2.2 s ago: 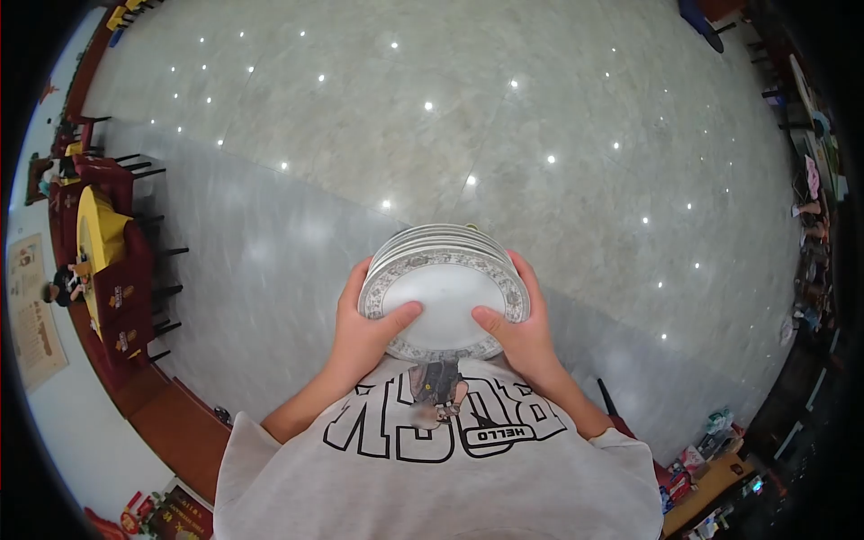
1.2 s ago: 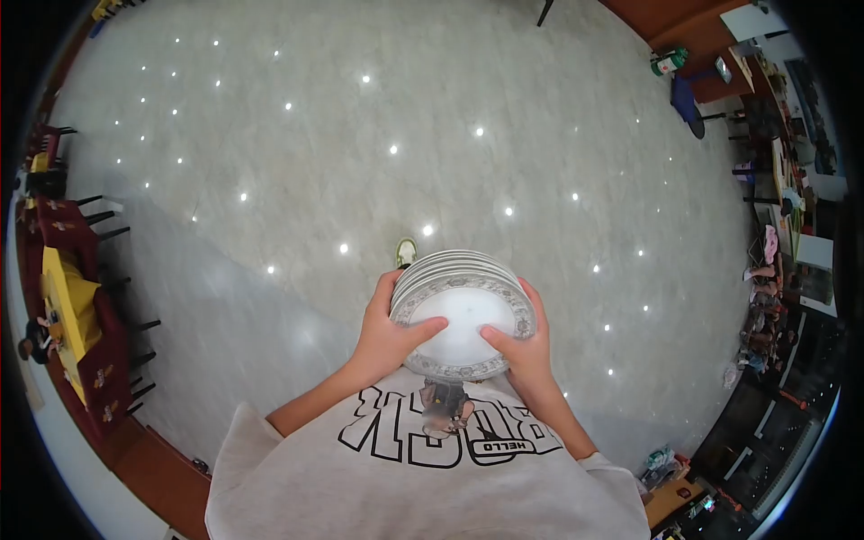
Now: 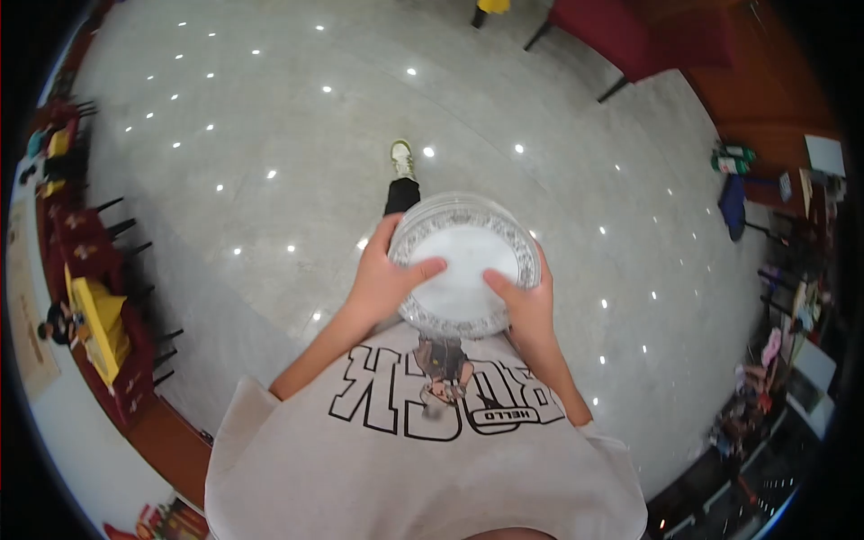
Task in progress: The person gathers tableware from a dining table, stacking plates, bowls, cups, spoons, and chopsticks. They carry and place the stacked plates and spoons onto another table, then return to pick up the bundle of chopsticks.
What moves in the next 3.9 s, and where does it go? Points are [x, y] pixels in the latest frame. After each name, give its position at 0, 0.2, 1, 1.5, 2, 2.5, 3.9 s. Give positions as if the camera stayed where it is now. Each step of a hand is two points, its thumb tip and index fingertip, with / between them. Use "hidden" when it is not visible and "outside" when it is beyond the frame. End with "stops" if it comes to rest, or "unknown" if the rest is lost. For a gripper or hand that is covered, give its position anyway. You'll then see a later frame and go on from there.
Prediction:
stack of white plates with patterned rims: [463, 267] [440, 7] outside hidden outside stops
left hand: [442, 265]/[416, 225] [457, 144]/[438, 116] outside outside outside outside [376, 4]/[379, 6]
right hand: [484, 276]/[511, 233] [500, 167]/[531, 147] outside outside outside outside [364, 36]/[367, 40]

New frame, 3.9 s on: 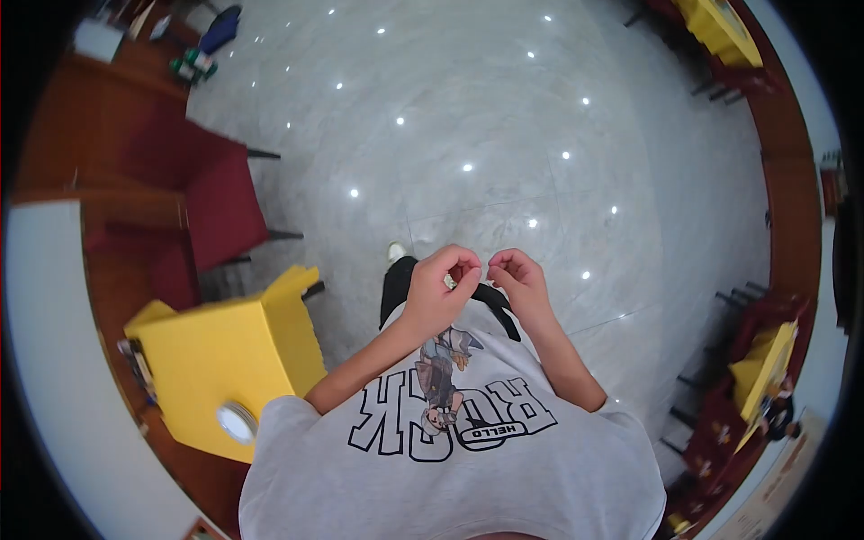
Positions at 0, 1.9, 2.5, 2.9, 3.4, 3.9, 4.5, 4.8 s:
right hand: [489, 270]/[489, 264] [752, 26]/[755, 23] outside outside [748, 7]/[746, 6] outside outside outside

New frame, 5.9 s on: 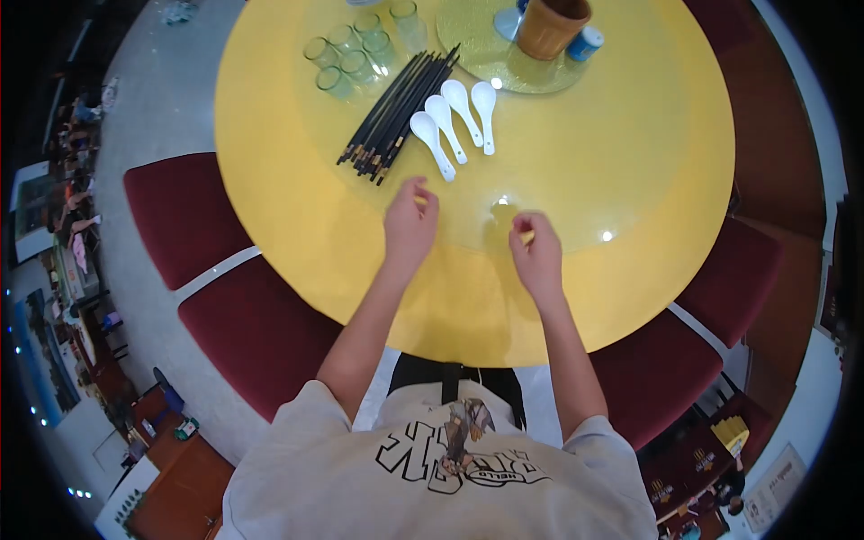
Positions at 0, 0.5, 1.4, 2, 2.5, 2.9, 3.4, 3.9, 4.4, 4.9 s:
bunch of white ceramic spoons: [454, 121] [451, 119] [449, 105] [451, 103] [482, 134] [480, 208] [509, 395] outside outside outside
left hand: [434, 196]/[424, 182] [433, 136]/[409, 120] [445, 115]/[426, 96] [448, 112]/[436, 100] [474, 132]/[461, 108] [482, 204]/[488, 171] [499, 385]/[515, 340] outside/[454, 529] outside outside
right hand: [515, 232]/[519, 222] [481, 112]/[493, 104] [460, 98]/[469, 91] [455, 109]/[468, 93] [487, 125]/[477, 126] [494, 193]/[473, 198] [527, 370]/[489, 371] [459, 523]/[444, 523] outside outside

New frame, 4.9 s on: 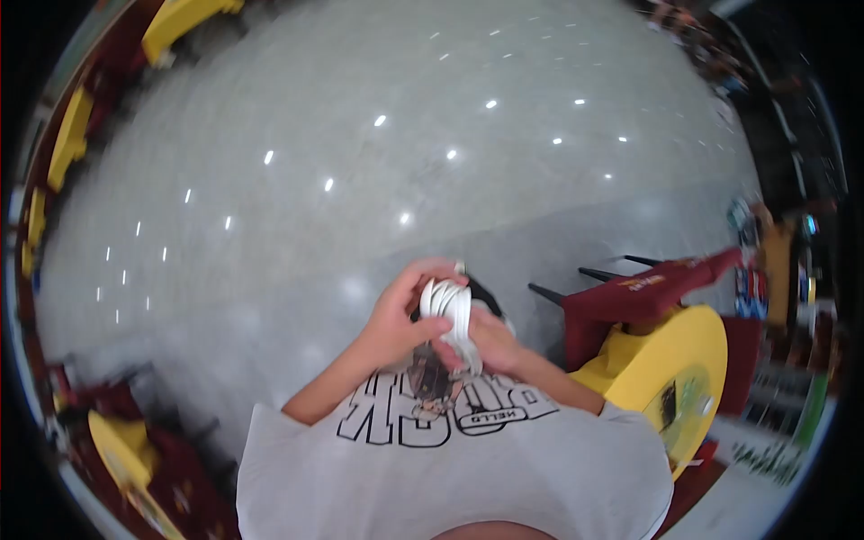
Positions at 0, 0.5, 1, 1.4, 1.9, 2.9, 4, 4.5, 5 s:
bunch of white ceramic spoons: [451, 317] [333, 145] [307, 14] [248, 5] outside outside outside outside outside
left hand: [454, 328]/[453, 270] [347, 135]/[333, 124] [318, 15]/[308, 16] [251, 2]/[256, 0] outside outside outside outside [175, 2]/[177, 1]
right hand: [449, 308]/[430, 326] [343, 145]/[336, 178] [314, 30]/[310, 49] [256, 11]/[253, 31] outside/[198, 14] outside outside outside outside

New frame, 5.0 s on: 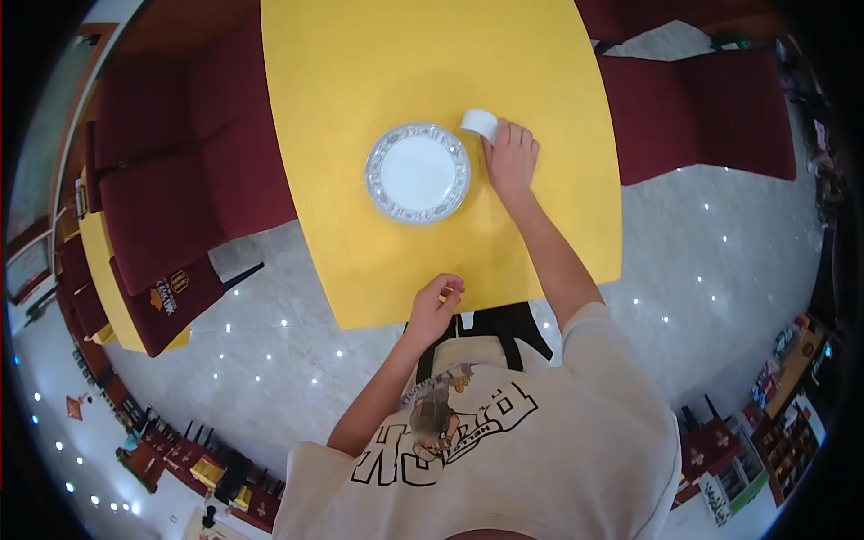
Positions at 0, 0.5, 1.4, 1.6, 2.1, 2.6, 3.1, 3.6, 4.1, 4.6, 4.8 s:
bunch of white ceramic spoons: [482, 127] [484, 128] [562, 213] [562, 213] hidden hidden hidden hidden hidden hidden hidden
left hand: [457, 294]/[459, 284] [385, 306]/[389, 299] [588, 415]/[591, 411] [599, 445]/[600, 440] [598, 468]/[597, 466] [643, 468]/[641, 465] [652, 469]/[652, 467] [638, 489]/[640, 487] [652, 489]/[653, 490] [671, 488]/[672, 488] [671, 487]/[672, 488]
right hand: [485, 139]/[501, 121] [486, 156]/[511, 127] [597, 426]/[604, 427] [602, 455]/[606, 458] [604, 480]/[606, 481] [652, 476]/[650, 479] [662, 478]/[660, 479] [646, 498]/[642, 498] [657, 496]/[654, 496] [676, 491]/[673, 491] [677, 491]/[673, 492]

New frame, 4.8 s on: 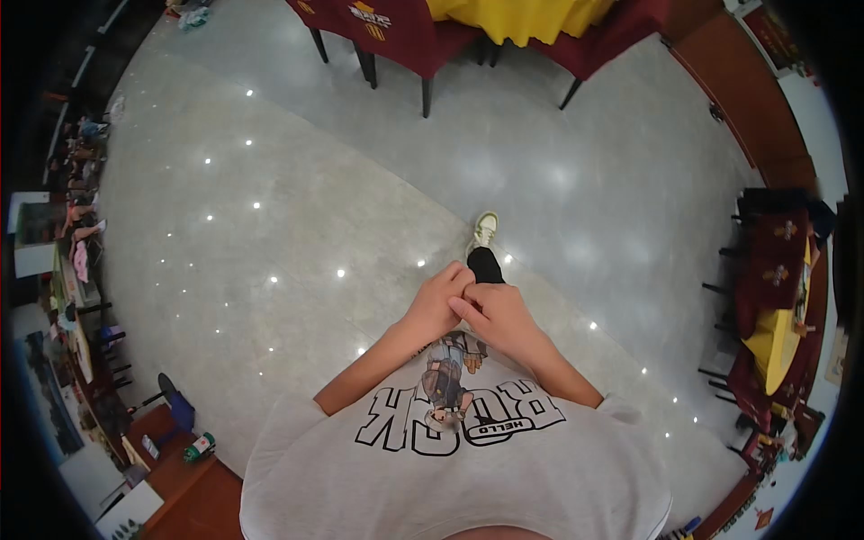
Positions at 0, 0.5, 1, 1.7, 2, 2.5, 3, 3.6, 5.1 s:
left hand: [471, 299]/[467, 288] [544, 125]/[543, 115] [533, 21]/[531, 14] outside outside outside outside outside outside
right hand: [455, 303]/[473, 309] [544, 107]/[557, 127] outside/[538, 12] outside outside outside outside outside outside

